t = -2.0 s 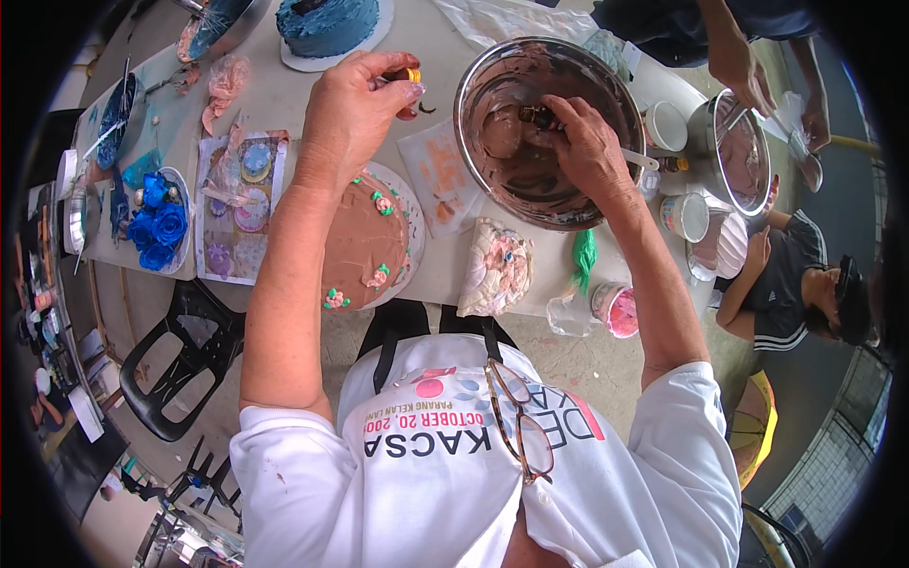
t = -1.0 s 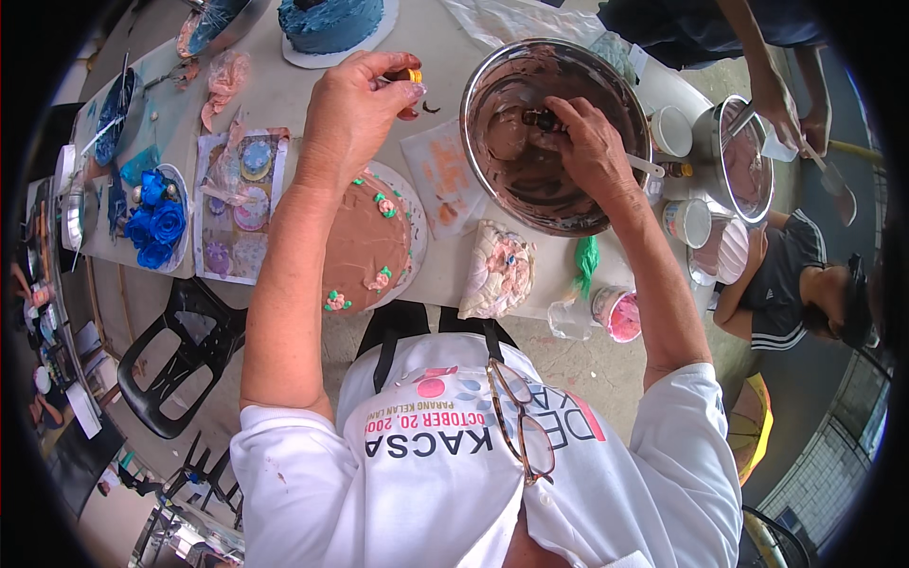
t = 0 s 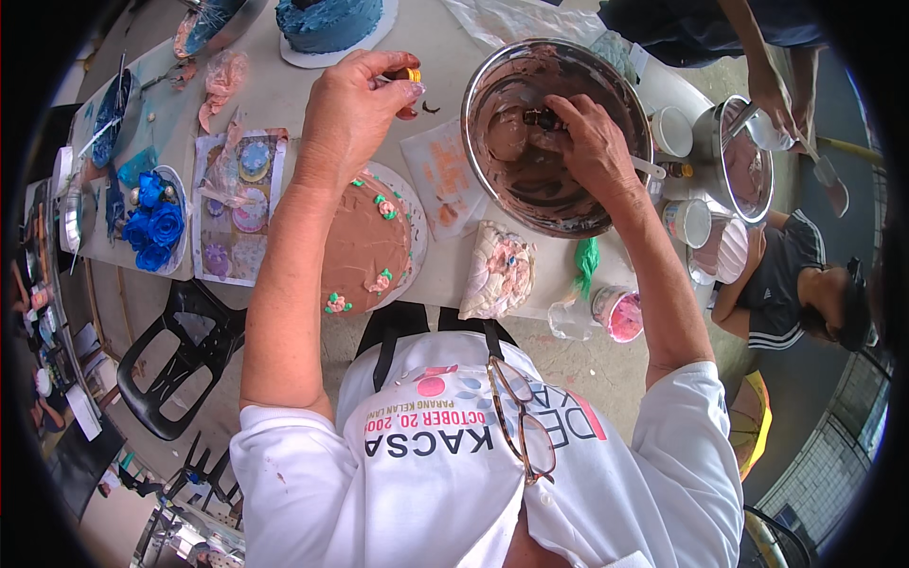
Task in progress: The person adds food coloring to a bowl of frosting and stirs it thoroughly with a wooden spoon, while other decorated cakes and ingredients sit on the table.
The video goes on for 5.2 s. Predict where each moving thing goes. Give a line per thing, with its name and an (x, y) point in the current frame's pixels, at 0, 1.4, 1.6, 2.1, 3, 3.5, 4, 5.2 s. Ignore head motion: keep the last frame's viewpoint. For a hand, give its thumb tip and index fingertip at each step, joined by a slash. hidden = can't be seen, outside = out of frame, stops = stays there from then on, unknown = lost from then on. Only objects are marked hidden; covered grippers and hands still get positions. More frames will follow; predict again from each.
small dark food coloring bottle: (544, 119) (554, 124) (570, 125) (525, 119) (316, 127) (379, 101) hidden (368, 101)
yellow bottle cap: hidden (541, 100) (553, 110) (513, 97) (290, 107) hidden hidden (363, 90)
pale-handled frosting spatula: (641, 165) (641, 165) (641, 165) (641, 165) (641, 165) (580, 141) (582, 145) (576, 165)
right hand: (565, 133)/(548, 97) (551, 143)/(556, 96) (579, 143)/(590, 92) (516, 140)/(534, 93) (337, 103)/(331, 113) (588, 153)/(590, 146) (594, 154)/(589, 148) (571, 159)/(564, 159)

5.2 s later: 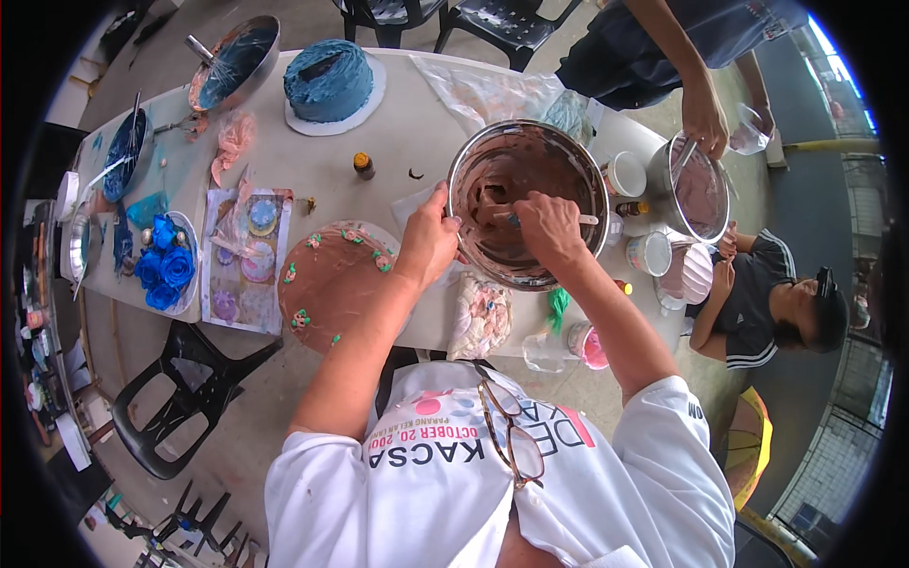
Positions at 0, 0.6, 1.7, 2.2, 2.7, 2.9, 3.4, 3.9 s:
steel mixing bowl of brown frosting: (527, 204) (521, 207) (533, 221) (529, 220) (534, 226) (533, 225) (532, 225) (539, 227)
pale-handled frosting spatula: (533, 216) (529, 221) (547, 214) (533, 240) (538, 222) (531, 213) (537, 223) (535, 239)
left hand: (453, 218)/(452, 184) (454, 240)/(440, 195) (449, 219)/(454, 184) (448, 211)/(453, 177) (452, 214)/(458, 179) (452, 214)/(458, 180) (453, 219)/(459, 184) (459, 222)/(463, 185)
right hand: (531, 211)/(526, 212) (538, 217)/(534, 218) (550, 212)/(547, 212) (540, 231)/(541, 235) (541, 211)/(542, 214) (538, 206)/(538, 209) (548, 217)/(547, 217) (546, 234)/(547, 237)

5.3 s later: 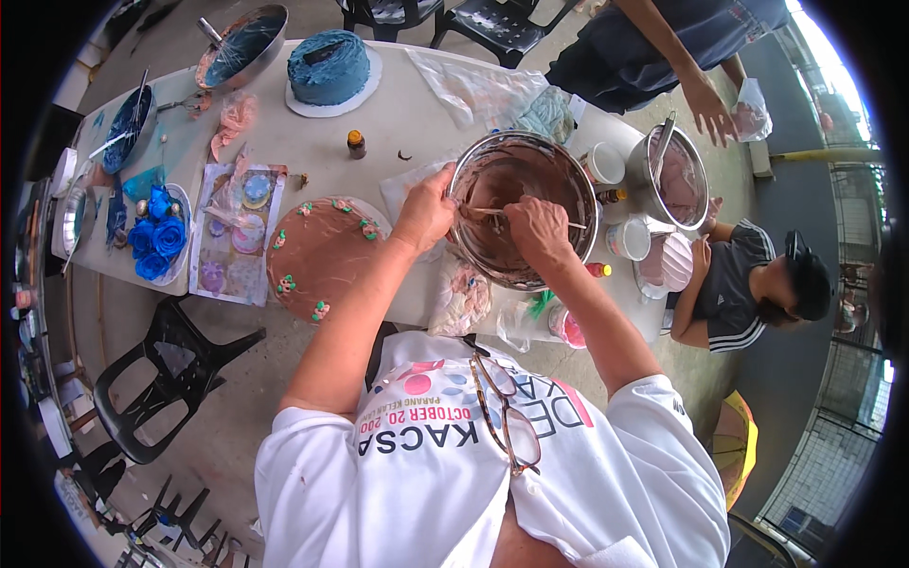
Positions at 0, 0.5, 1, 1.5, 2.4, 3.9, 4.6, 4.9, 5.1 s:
pale-handled frosting spatula: (508, 213) (524, 200) (494, 221) (514, 215) (527, 222) (546, 221) (520, 228) (539, 214) (527, 219)
left hand: (447, 201)/(453, 164) (449, 200)/(455, 163) (449, 202)/(453, 167) (453, 207)/(456, 171) (449, 205)/(451, 169) (459, 241)/(444, 194) stops
right hand: (521, 214)/(515, 215) (520, 203)/(523, 208) (504, 219)/(508, 222) (508, 199)/(511, 205) (534, 224)/(536, 227) (552, 220)/(555, 221) (523, 229)/(514, 227) (543, 223)/(547, 223) (531, 220)/(533, 221)

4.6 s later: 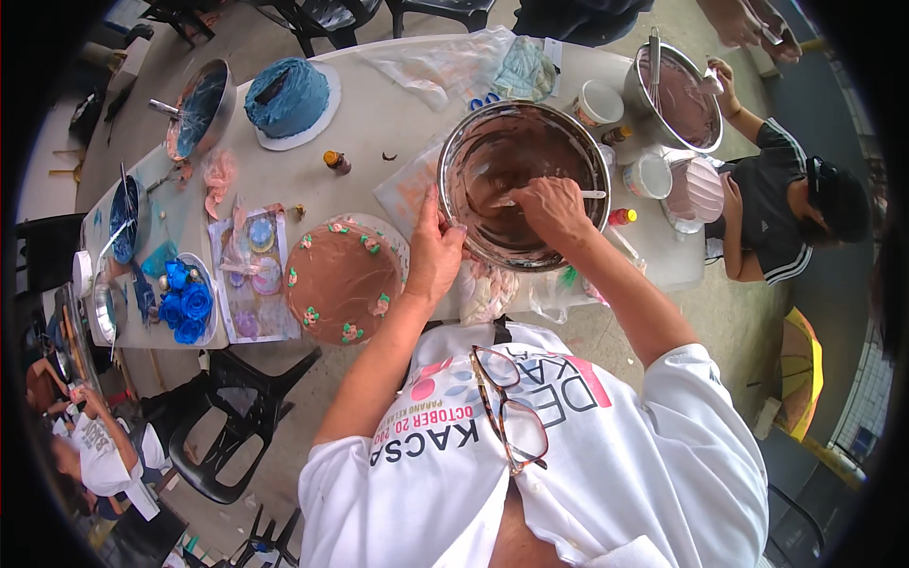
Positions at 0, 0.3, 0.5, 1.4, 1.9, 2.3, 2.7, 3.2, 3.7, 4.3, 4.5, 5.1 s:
pale-handled frosting spatula: (523, 197) (539, 178) (529, 185) (524, 199) (516, 185) (520, 187) (519, 167) (516, 157) (511, 178) (529, 177) (524, 203) (519, 172)
left hand: (460, 228)/(434, 187) (461, 228)/(434, 187) (463, 227)/(437, 187) (464, 225)/(439, 181) (463, 223)/(435, 181) (462, 221)/(438, 175) (458, 214)/(440, 167) (451, 208)/(438, 163) (452, 205)/(443, 160) (454, 210)/(440, 164) (463, 214)/(442, 166) (461, 214)/(440, 169)
right hand: (525, 198)/(516, 198) (545, 186)/(550, 185) (533, 185)/(536, 186) (534, 203)/(538, 203) (524, 189)/(527, 189) (531, 192)/(529, 194) (528, 167)/(518, 164) (528, 158)/(514, 154) (511, 180)/(502, 182) (540, 178)/(530, 175) (533, 198)/(527, 198) (529, 171)/(524, 172)

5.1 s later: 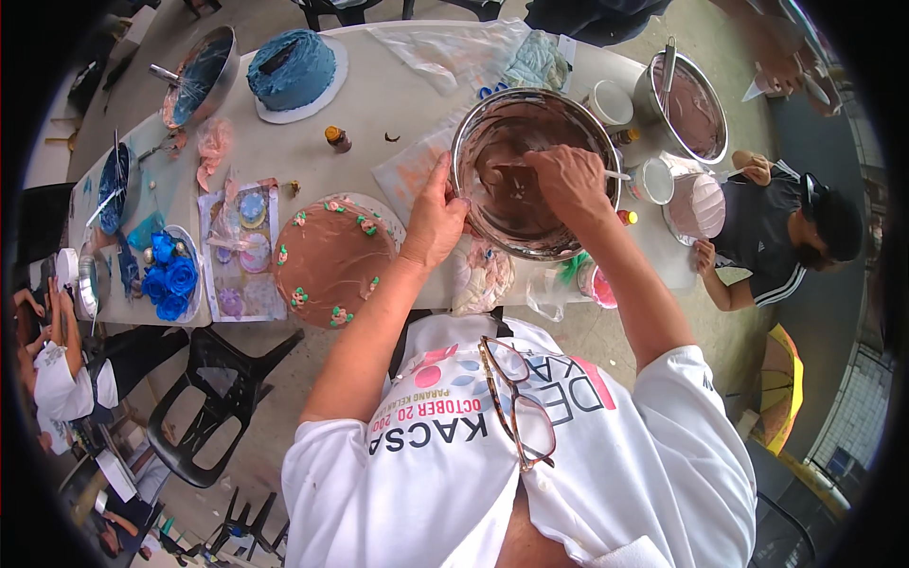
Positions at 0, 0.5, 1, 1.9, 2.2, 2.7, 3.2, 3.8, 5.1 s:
pale-handled frosting spatula: (530, 165) (533, 165) (539, 175) (521, 158) (530, 178) (533, 194) (540, 169) (526, 158) (528, 191)
right hand: (541, 165)/(535, 166) (544, 159)/(545, 159) (550, 180)/(537, 175) (534, 164)/(523, 160) (541, 181)/(530, 177) (545, 192)/(537, 191) (548, 176)/(543, 175) (536, 162)/(532, 159) (534, 191)/(527, 193)

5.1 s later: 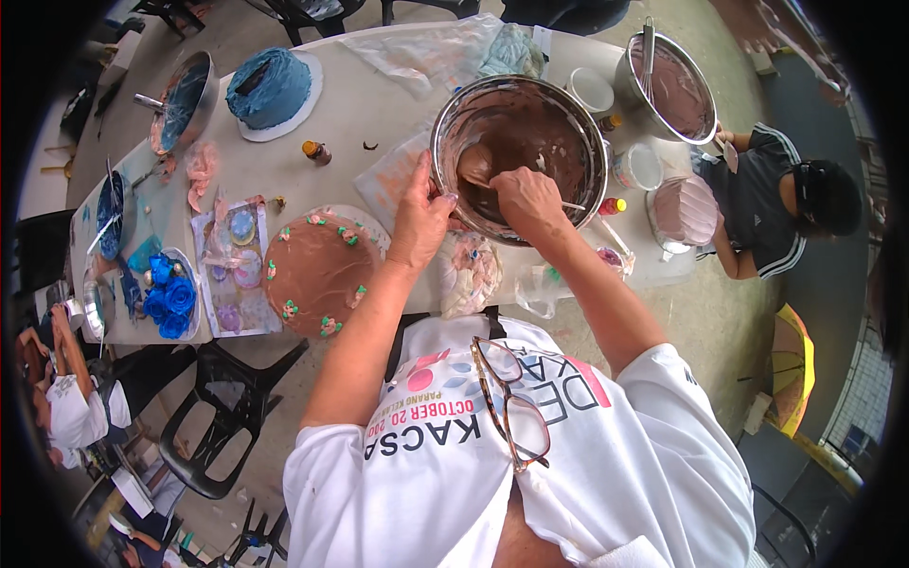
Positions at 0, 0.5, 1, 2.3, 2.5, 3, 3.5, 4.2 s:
pale-handled frosting spatula: (501, 187) (495, 172) (510, 152) (516, 142) (499, 157) (511, 165) (523, 169) (511, 152)
right hand: (507, 187)/(501, 190) (504, 172)/(500, 176) (527, 160)/(511, 154) (516, 142)/(515, 141) (507, 160)/(497, 157) (524, 170)/(513, 166) (532, 169)/(528, 170) (519, 147)/(520, 146)

